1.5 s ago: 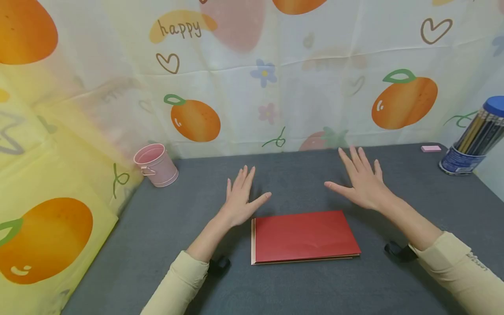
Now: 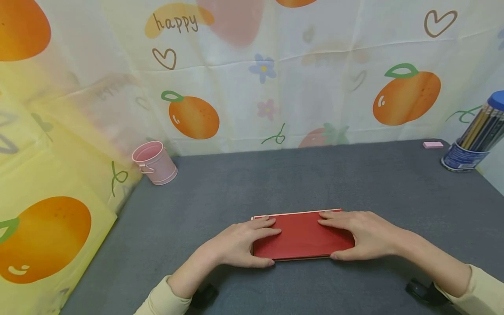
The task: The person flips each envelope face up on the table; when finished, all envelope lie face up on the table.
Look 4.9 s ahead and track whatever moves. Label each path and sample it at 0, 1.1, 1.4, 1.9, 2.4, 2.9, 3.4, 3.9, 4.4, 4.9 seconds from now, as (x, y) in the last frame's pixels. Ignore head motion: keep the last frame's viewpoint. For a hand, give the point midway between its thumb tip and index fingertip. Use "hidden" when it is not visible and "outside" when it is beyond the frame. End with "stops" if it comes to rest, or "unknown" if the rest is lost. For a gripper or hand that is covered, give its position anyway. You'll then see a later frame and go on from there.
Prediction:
red envelope: (303, 236) (299, 211) (299, 217) (298, 214) (298, 212) (286, 196) (250, 174) (225, 170) (216, 173) (215, 176)
left hand: (272, 245) (262, 216) (260, 216) (254, 216) (249, 224) (239, 210) (206, 182) (184, 178) (178, 181) (177, 183)
right hand: (317, 237) (324, 211) (324, 212) (331, 212) (330, 218) (316, 205) (281, 182) (253, 173) (242, 176) (242, 175)

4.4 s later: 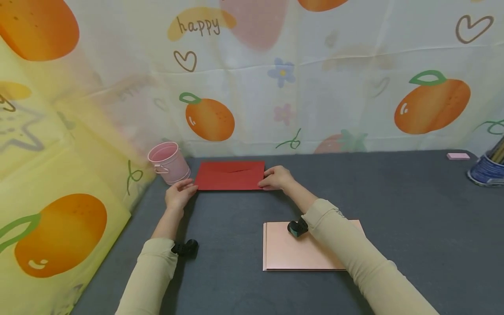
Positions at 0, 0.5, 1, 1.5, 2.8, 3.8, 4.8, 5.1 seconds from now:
pale pink envelope: (312, 247) (312, 247) (312, 247) (312, 247) (312, 247) (319, 235) (318, 228) (316, 223)
left hand: (191, 183) (191, 184) (191, 183) (229, 182) (289, 255) (284, 245) (272, 228) (264, 231)
right hand: (256, 180) (255, 179) (261, 175) (271, 183) (330, 251) (340, 241) (350, 224) (352, 226)

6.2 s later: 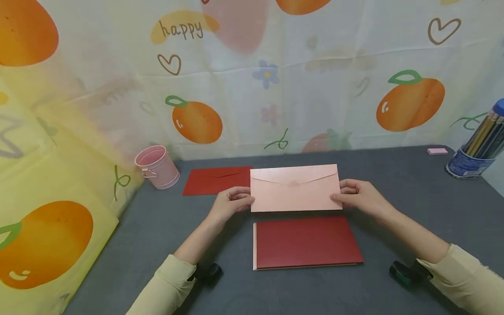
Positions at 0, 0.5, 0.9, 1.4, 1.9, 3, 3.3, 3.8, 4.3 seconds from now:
pale pink envelope: (295, 188) (291, 176) stops
left hand: (249, 194) (249, 181) (250, 180) (251, 179) (256, 181) (275, 220) (277, 242) (275, 250) (275, 251)
right hand: (326, 193) (321, 179) (319, 174) (318, 175) (318, 175) (321, 192) (317, 216) (321, 241) (323, 244)

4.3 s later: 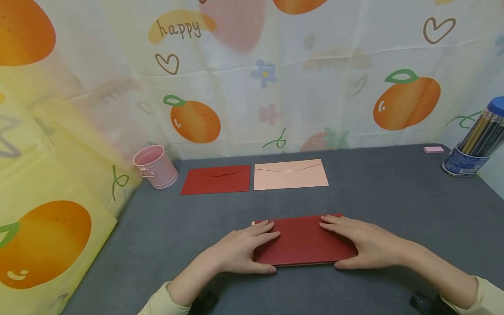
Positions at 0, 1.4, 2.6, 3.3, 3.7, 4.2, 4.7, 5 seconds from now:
dark red envelope: (305, 241) (302, 219) (307, 202) (335, 183) (359, 173) (375, 169) stops
left hand: (274, 250) (260, 222) (259, 211) (286, 186) (314, 178) (335, 173) (335, 179) (328, 193)
right hand: (321, 242) (331, 219) (344, 209) (370, 188) (390, 178) (406, 171) (407, 171) (393, 172)

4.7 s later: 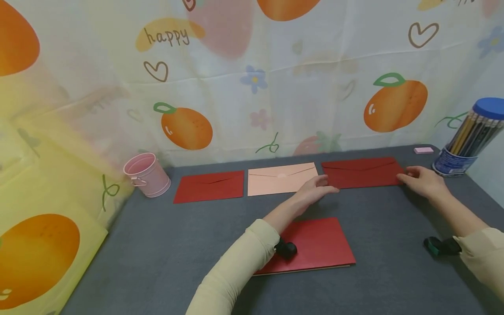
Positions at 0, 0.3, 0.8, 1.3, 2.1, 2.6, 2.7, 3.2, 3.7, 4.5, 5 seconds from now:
shiny red envelope: (303, 246) (303, 246) (303, 246) (303, 246) (298, 248) (298, 242) (298, 242) (297, 234) (293, 232) (290, 220) (256, 203)
left hand: (328, 182) (321, 197) (308, 230) (286, 253) (276, 258) (273, 254) (272, 252) (261, 234) (250, 236) (239, 229) (210, 204)
right hand: (398, 172) (384, 173) (327, 199) (307, 245) (311, 249) (314, 247) (317, 245) (324, 233) (326, 229) (323, 227) (291, 204)

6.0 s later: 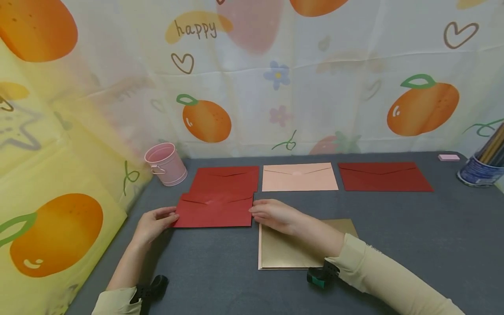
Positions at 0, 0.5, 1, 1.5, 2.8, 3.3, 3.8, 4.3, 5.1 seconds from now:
gold envelope: (307, 247) (307, 247) (307, 247) (307, 247) (320, 266) (325, 251) (321, 237) (322, 241) (319, 241)
left hand: (175, 211) (175, 214) (180, 208) (259, 224) (278, 267) (276, 256) (269, 238) (267, 240) (261, 249)
right hand: (248, 206) (249, 209) (262, 204) (297, 214) (335, 268) (341, 257) (343, 239) (345, 241) (347, 247)

